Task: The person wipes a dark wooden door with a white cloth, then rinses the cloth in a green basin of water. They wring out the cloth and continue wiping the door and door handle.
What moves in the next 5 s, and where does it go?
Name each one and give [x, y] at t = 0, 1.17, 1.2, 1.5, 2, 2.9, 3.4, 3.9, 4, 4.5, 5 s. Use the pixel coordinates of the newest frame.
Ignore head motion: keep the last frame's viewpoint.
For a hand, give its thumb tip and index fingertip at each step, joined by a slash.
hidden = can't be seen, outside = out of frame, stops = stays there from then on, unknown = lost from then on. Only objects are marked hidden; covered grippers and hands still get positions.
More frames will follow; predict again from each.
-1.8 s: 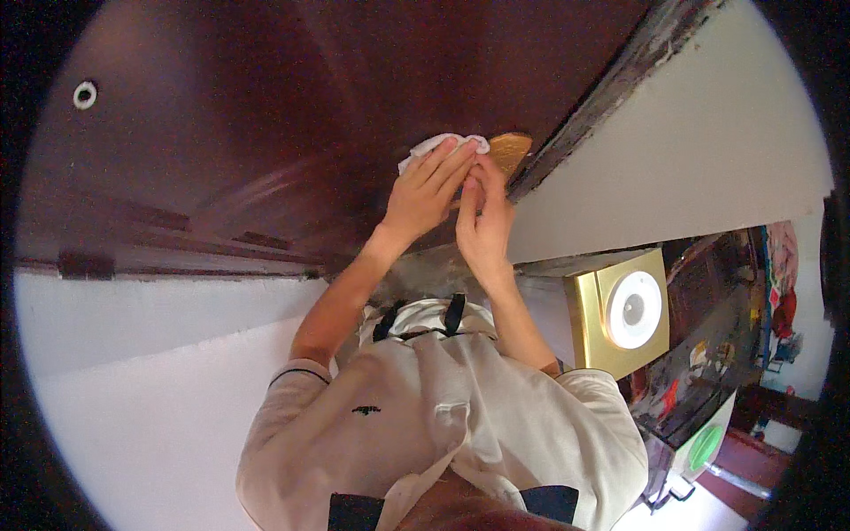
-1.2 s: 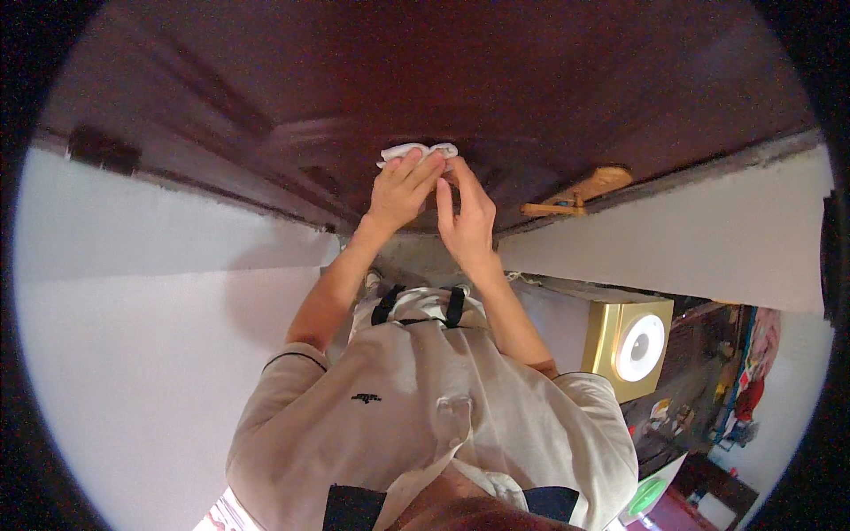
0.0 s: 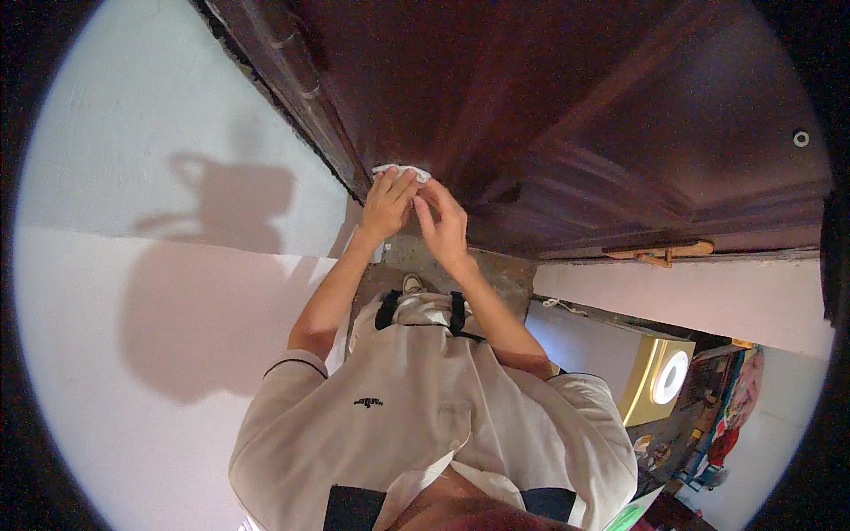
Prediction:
white cloth: [401, 171] [450, 171] [451, 175] [490, 163] [493, 181] [620, 203] [515, 165] [628, 207] [632, 211] [582, 209] [457, 168]
left hand: [409, 197]/[415, 179] [459, 193]/[469, 174] [455, 199]/[466, 181] [487, 195]/[498, 178] [493, 207]/[506, 192] [605, 231]/[622, 219] [514, 199]/[520, 174] [614, 234]/[634, 224] [627, 243]/[648, 231] [569, 231]/[588, 219] [451, 200]/[462, 187]
right hand: [422, 198]/[429, 177] [467, 203]/[478, 180] [464, 207]/[477, 185] [492, 211]/[508, 184] [513, 219]/[522, 198] [623, 243]/[632, 216] [533, 216]/[539, 178] [638, 244]/[645, 221] [650, 246]/[653, 226] [595, 227]/[591, 220] [470, 198]/[481, 188]

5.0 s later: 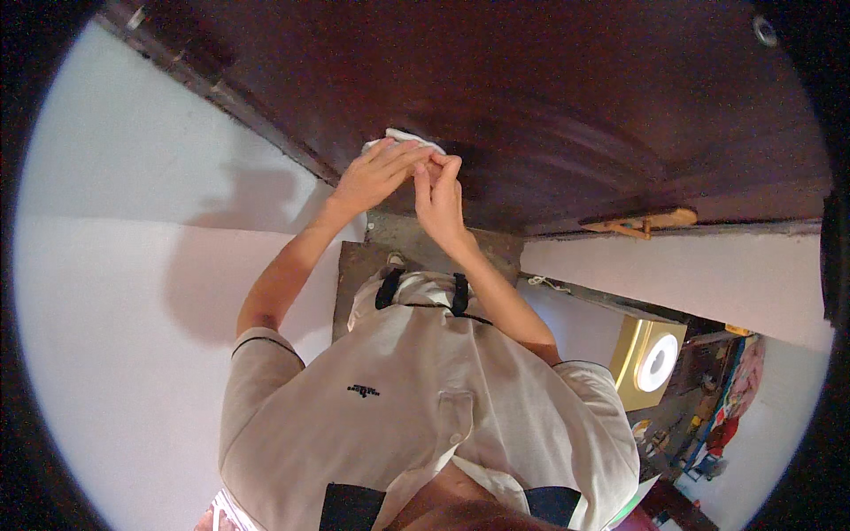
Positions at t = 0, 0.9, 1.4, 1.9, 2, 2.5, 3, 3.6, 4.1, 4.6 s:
white cloth: [405, 139] [349, 160] [360, 148] [425, 135] [432, 145] [476, 159] [527, 190] [551, 170] [622, 182] [682, 187]
left hand: [404, 173]/[414, 158] [348, 185]/[349, 187] [371, 152]/[361, 162] [437, 144]/[424, 153] [447, 153]/[427, 163] [485, 166]/[462, 175] [534, 199]/[508, 196] [561, 178]/[550, 172] [626, 193]/[617, 186] [694, 205]/[672, 200]
right hand: [417, 168]/[430, 157] [366, 169]/[372, 155] [375, 169]/[386, 152] [438, 163]/[451, 153] [446, 168]/[458, 161] [494, 173]/[500, 172] [536, 199]/[542, 197] [565, 192]/[575, 185] [615, 208]/[639, 198] [673, 213]/[690, 207]

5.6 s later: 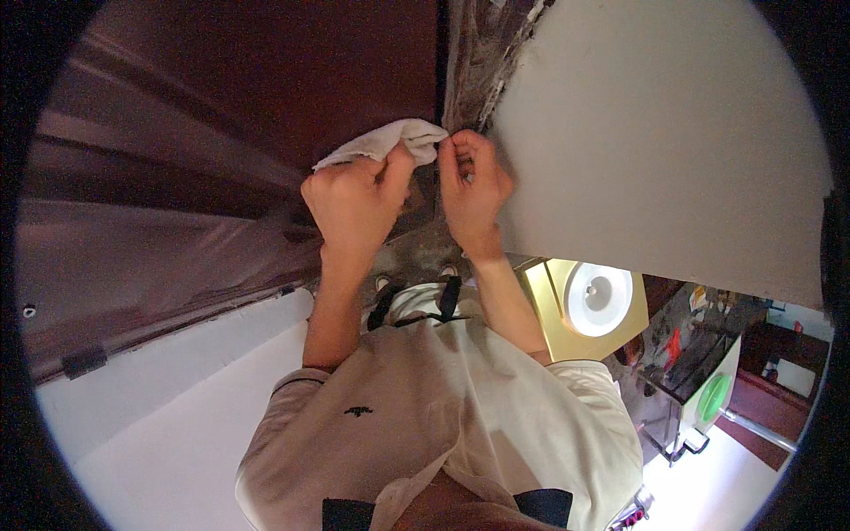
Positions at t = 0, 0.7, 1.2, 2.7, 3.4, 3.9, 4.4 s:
white cloth: [385, 142] [389, 142] [386, 148] [388, 148] [384, 146] [381, 150] [374, 155]
left hand: [394, 146]/[385, 164] [395, 148]/[387, 159] [383, 159]/[385, 172] [400, 160]/[375, 187] [393, 158]/[379, 182] [381, 165]/[379, 177] [378, 166]/[376, 187]
right hand: [445, 143]/[454, 139] [446, 144]/[460, 135] [452, 144]/[462, 136] [457, 178]/[458, 188] [449, 156]/[454, 156] [454, 170]/[455, 171] [433, 170]/[453, 169]

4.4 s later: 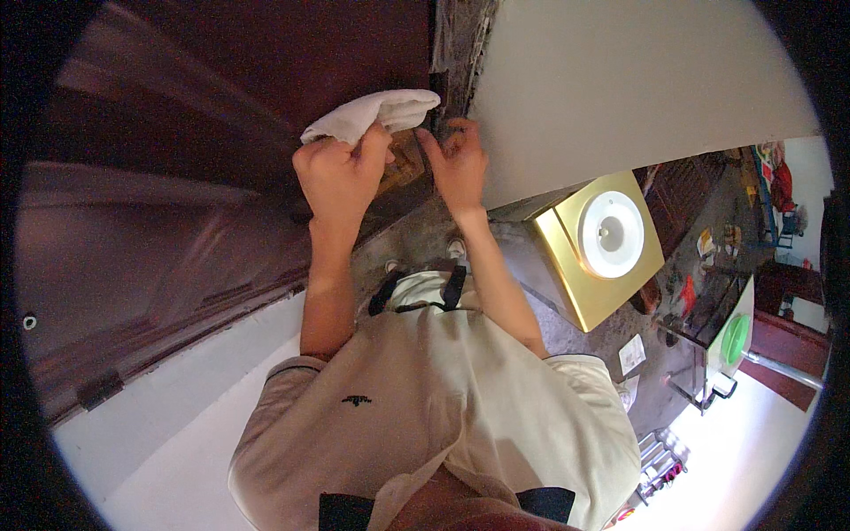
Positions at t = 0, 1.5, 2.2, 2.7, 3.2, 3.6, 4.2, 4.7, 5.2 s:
white cloth: [373, 114] [350, 147] [351, 140] [348, 140] [350, 144] [302, 190] [226, 291] [246, 298] [229, 309]
left hand: [379, 123]/[379, 146] [343, 153]/[346, 171] [346, 142]/[349, 163] [345, 143]/[350, 163] [354, 153]/[350, 159] [309, 195]/[315, 209] [228, 294]/[239, 295] [252, 298]/[256, 298] [237, 313]/[238, 314]
right hand: [431, 131]/[450, 127] [438, 148]/[455, 131] [446, 181]/[454, 184] [436, 171]/[439, 158] [388, 158]/[392, 134] [326, 192]/[325, 177] [238, 299]/[230, 296] [255, 302]/[249, 300] [244, 315]/[234, 310]

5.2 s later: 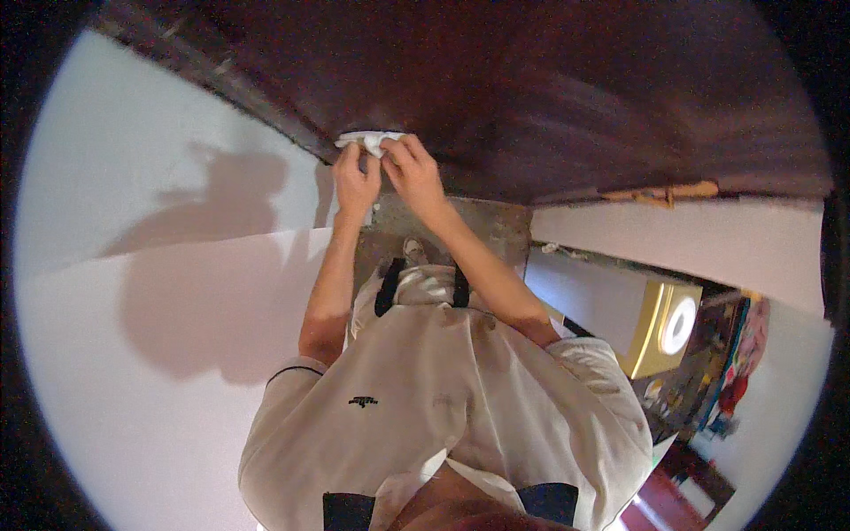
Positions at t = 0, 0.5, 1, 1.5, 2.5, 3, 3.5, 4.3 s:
white cloth: [369, 141] [463, 147] [572, 171] [516, 163] [499, 156] [555, 170] [469, 161] [386, 163]
left hand: [370, 152]/[365, 154] [464, 154]/[458, 153] [572, 174]/[566, 171] [517, 167]/[514, 163] [505, 165]/[496, 162] [564, 178]/[554, 173] [476, 168]/[468, 165] [396, 171]/[385, 171]
right hand: [386, 161]/[385, 146] [484, 158]/[489, 151] [582, 179]/[586, 180] [528, 168]/[529, 168] [513, 164]/[513, 167] [564, 178]/[561, 177] [482, 162]/[483, 168] [399, 167]/[402, 171]

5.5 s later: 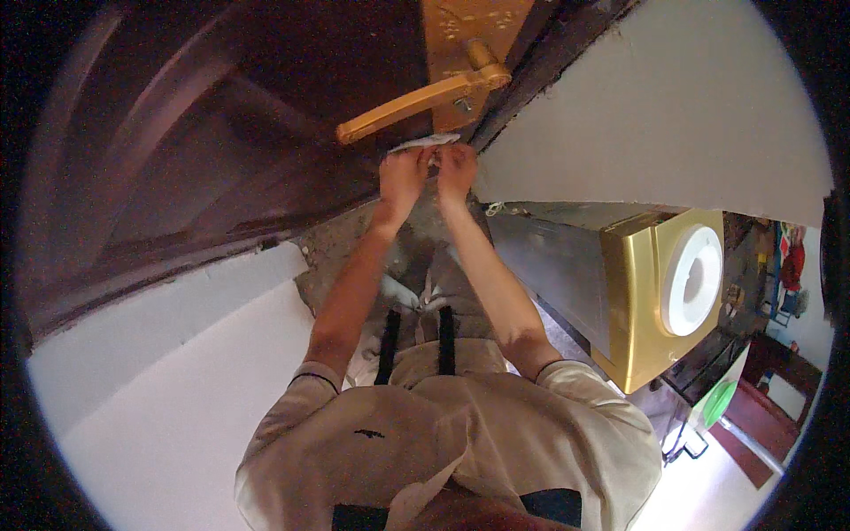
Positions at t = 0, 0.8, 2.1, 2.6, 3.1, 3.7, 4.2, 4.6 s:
white cloth: [426, 142] [424, 156] [393, 132] [367, 157] [317, 160] [224, 216] [221, 217] [207, 234]
left hand: [430, 150]/[421, 148] [425, 161]/[426, 159] [397, 142]/[393, 151] [370, 163]/[367, 173] [320, 168]/[319, 173] [233, 220]/[237, 224] [241, 218]/[222, 226] [227, 231]/[206, 243]
right hand: [443, 145]/[447, 146] [435, 154]/[436, 157] [409, 134]/[415, 137] [379, 159]/[385, 154] [328, 161]/[335, 154] [235, 222]/[231, 221] [235, 216]/[225, 215] [218, 233]/[210, 235]

